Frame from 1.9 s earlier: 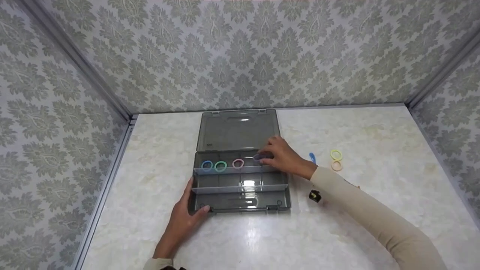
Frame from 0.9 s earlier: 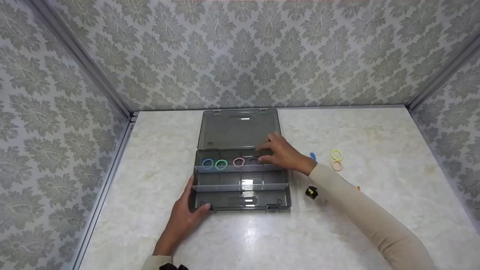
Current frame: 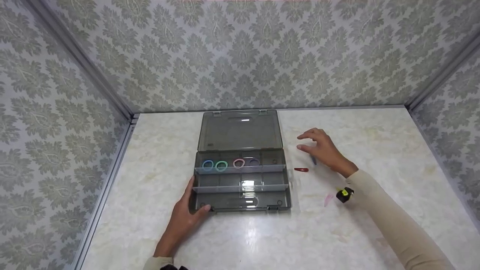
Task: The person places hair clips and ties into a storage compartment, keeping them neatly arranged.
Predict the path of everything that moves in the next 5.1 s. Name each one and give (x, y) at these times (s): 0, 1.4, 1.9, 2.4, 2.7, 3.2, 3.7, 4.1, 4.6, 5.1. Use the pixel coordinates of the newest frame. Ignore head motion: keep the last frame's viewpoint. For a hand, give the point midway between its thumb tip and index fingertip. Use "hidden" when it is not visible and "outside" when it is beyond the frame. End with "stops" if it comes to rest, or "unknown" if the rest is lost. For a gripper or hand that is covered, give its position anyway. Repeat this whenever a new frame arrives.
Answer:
yellow hair tie: (337, 155) (337, 155) (336, 155) (336, 155) (337, 153) (325, 151) (307, 154) (296, 156) (285, 158) (277, 158)
right hand: (293, 141) (336, 154) (334, 155) (333, 156) (333, 154) (321, 151) (304, 155) (294, 157) (282, 159) (274, 158)

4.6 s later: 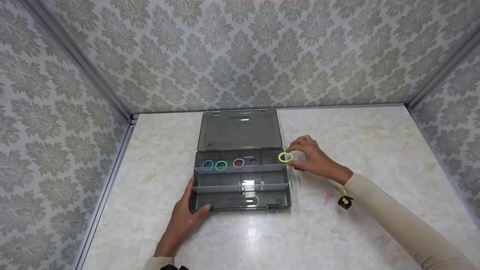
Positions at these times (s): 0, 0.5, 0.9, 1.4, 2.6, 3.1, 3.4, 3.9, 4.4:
yellow hair tie: (285, 157) (276, 157) (272, 157) (268, 159) (258, 163) stops
right hand: (281, 158) (273, 157) (269, 157) (265, 158) (255, 159) (268, 153) (278, 154) (295, 156) (313, 158)

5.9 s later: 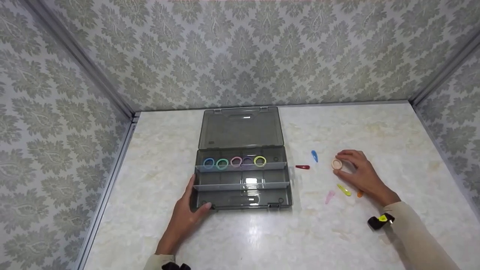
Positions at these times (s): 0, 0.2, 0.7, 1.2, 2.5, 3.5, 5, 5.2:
peach hair tie: (337, 164) (337, 164) (337, 164) (331, 157) (285, 149) (272, 156) (273, 160) (273, 160)
right hand: (330, 163) (331, 163) (330, 163) (325, 156) (280, 150) (266, 157) (300, 150) (305, 151)

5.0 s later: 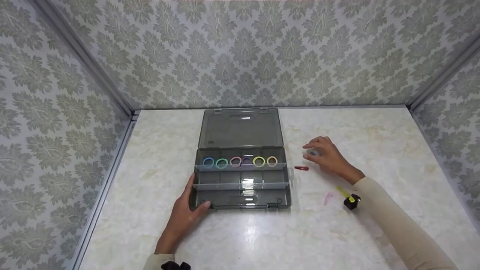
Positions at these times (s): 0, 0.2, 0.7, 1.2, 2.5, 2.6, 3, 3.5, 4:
blue hair clip: (313, 154) (313, 154) (313, 154) (314, 156) (315, 154) (314, 155) (314, 153) (308, 150) (300, 147)
right hand: (299, 151) (304, 152) (310, 155) (310, 156) (311, 153) (311, 153) (311, 153) (305, 150) (298, 147)

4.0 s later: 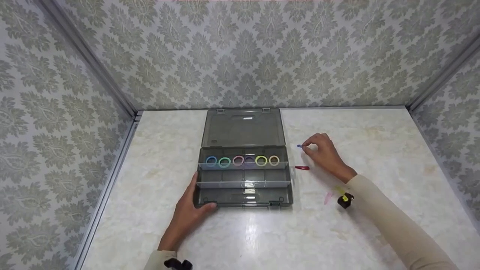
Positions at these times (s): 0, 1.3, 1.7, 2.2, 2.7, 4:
blue hair clip: (301, 146) (264, 148) (250, 154) (236, 160) (223, 165) hidden
right hand: (298, 146) (260, 149) (247, 152) (233, 157) (220, 161) (206, 173)

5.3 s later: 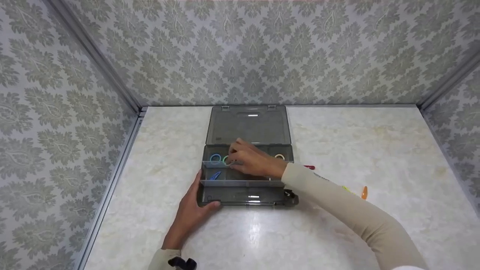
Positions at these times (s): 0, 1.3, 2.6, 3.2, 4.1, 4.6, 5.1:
right hand: (224, 164) (273, 158) (304, 157) (309, 164) stops

